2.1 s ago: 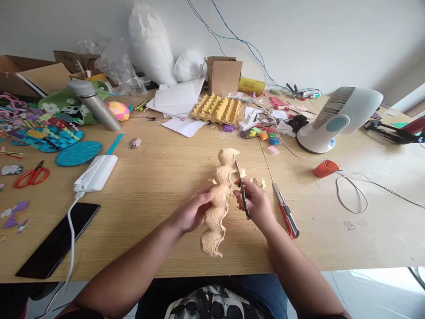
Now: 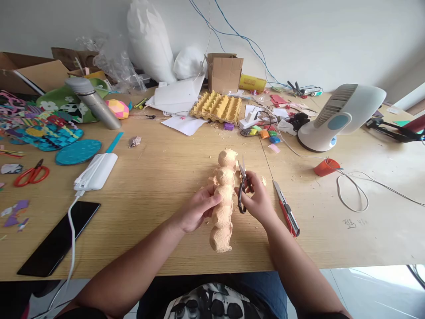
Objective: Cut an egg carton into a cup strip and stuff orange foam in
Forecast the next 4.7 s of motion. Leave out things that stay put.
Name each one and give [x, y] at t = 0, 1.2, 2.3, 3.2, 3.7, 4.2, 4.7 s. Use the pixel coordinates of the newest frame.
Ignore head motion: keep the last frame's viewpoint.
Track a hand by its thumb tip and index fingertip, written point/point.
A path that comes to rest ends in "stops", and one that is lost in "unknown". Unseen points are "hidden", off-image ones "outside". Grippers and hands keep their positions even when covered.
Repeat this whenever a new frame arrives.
egg carton cup strip: [224, 198] [228, 203] [231, 205] [225, 211] [225, 213] [221, 214] [217, 195]
black scissors: [242, 183] [249, 182] [251, 186] [242, 191] [242, 192] [240, 195] [242, 189]
left hand: [222, 195]/[228, 195] [227, 204]/[229, 199] [213, 184]/[216, 182] [212, 188]/[218, 184] [212, 187]/[217, 181] [204, 180]/[209, 176] [190, 169]/[201, 166]
right hand: [237, 189]/[240, 178] [241, 184]/[245, 178] [238, 195]/[241, 194] [231, 203]/[230, 195] [231, 205]/[228, 196] [227, 208]/[227, 197] [231, 197]/[232, 190]

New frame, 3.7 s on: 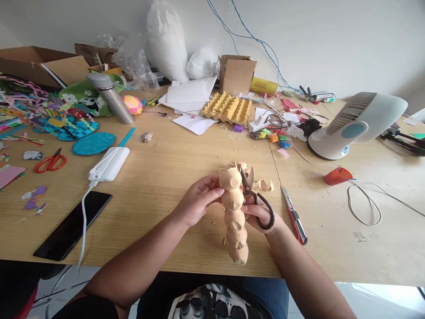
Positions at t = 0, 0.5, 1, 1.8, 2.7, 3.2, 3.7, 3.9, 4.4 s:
egg carton cup strip: [234, 214] [230, 215] [226, 196] [228, 172] [225, 173] [232, 172] [224, 164] stops
black scissors: [252, 195] [249, 198] [251, 192] [283, 179] [293, 184] [297, 180] [269, 182] stops
left hand: [223, 188]/[227, 182] [216, 180]/[220, 176] [202, 168]/[212, 166] [189, 165]/[193, 154] [182, 161]/[190, 157] [188, 159]/[194, 160] [186, 161]/[190, 160] stops
right hand: [241, 207]/[237, 198] [236, 210]/[235, 199] [240, 199]/[240, 192] [273, 182]/[272, 174] [275, 186]/[280, 178] [281, 178]/[285, 174] [257, 182]/[264, 176] [258, 182]/[263, 178] [260, 180]/[263, 182]

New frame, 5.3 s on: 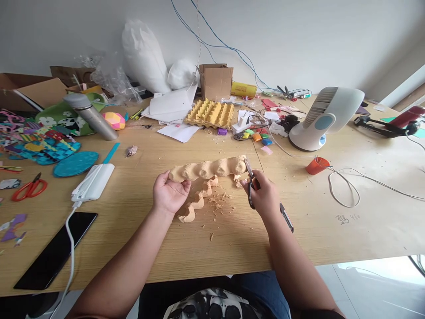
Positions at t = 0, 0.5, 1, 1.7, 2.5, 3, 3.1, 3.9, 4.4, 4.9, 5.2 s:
egg carton cup strip: [208, 168] [209, 167] [207, 169] [215, 171] [214, 170] [211, 169] [210, 170] [211, 170] [214, 171] stops
black scissors: [251, 180] [254, 180] [251, 180] [261, 174] [267, 174] [252, 180] [252, 181] [262, 174] [267, 174] stops
right hand: [242, 180]/[247, 177] [243, 179]/[246, 175] [241, 180]/[246, 179] [255, 172]/[250, 171] [252, 176]/[255, 169] [240, 180]/[246, 174] [240, 180]/[246, 177] [258, 172]/[252, 172] [252, 179]/[255, 168] [254, 178]/[256, 170] [251, 179]/[256, 170]

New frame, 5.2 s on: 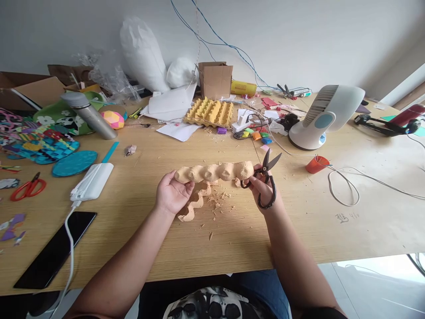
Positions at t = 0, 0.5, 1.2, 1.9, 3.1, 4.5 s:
egg carton cup strip: [214, 172] [222, 169] [219, 161] [197, 158] [196, 159] [214, 162]
black scissors: [265, 173] [266, 172] [247, 178] [225, 194] [223, 193] [238, 184]
left hand: [176, 172]/[180, 170] [184, 172]/[186, 170] [203, 184]/[198, 180] [197, 181]/[194, 170] [200, 185]/[199, 174] [215, 197]/[208, 189]
right hand: [250, 178]/[255, 168] [258, 169]/[257, 170] [237, 179]/[240, 174] [216, 200]/[220, 187] [216, 198]/[219, 193] [227, 191]/[228, 183]

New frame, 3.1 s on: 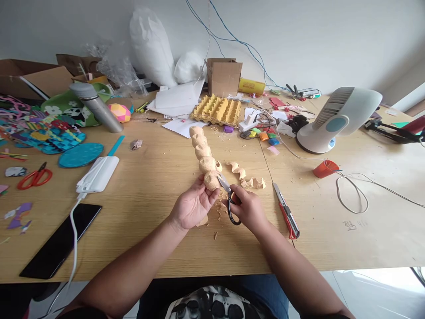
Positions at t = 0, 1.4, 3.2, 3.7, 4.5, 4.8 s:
egg carton cup strip: [205, 158] [223, 162] [181, 166] [181, 166] [183, 164] [184, 162]
black scissors: [230, 194] [247, 186] [235, 188] [228, 194] stops
left hand: [208, 184]/[207, 173] [223, 198]/[216, 189] [199, 178]/[194, 176] [200, 178]/[195, 176] [202, 177]/[198, 175] [201, 176]/[198, 172]
right hand: [223, 199]/[226, 193] [236, 193]/[236, 184] [230, 194]/[233, 183] [226, 198]/[226, 187] [230, 200]/[230, 190] [233, 199]/[230, 192]

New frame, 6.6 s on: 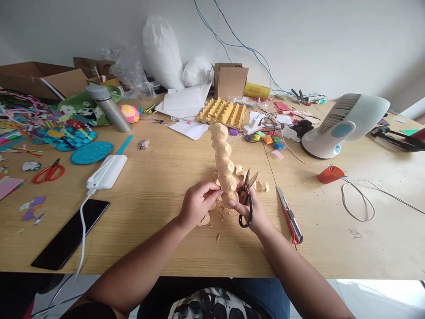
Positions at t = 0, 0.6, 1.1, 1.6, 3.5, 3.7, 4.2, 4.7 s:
egg carton cup strip: [225, 166] [212, 172] [200, 170] [193, 179] [199, 160] stops
black scissors: [246, 193] [239, 198] [260, 183] [265, 180] [283, 180] [281, 180] [287, 177] [302, 179]
long wavy egg carton offcut: [205, 218] [205, 218] [205, 218] [205, 218] [232, 135] [229, 138] stops
curled jagged egg carton offcut: [256, 184] [256, 184] [256, 184] [256, 184] [256, 184] [256, 184] [256, 184] [269, 188]
left hand: [221, 190]/[220, 192] [222, 189]/[219, 175] [201, 177]/[200, 166] [194, 181]/[192, 180] [239, 135]/[230, 127] [233, 137]/[225, 135] [231, 154]/[232, 151] [246, 173]/[250, 170]
right hand: [228, 201]/[236, 191] [221, 208]/[230, 195] [247, 181]/[253, 176] [252, 178]/[258, 174] [273, 174]/[278, 172] [272, 174]/[277, 171] [275, 173]/[280, 171] [287, 173]/[294, 171]

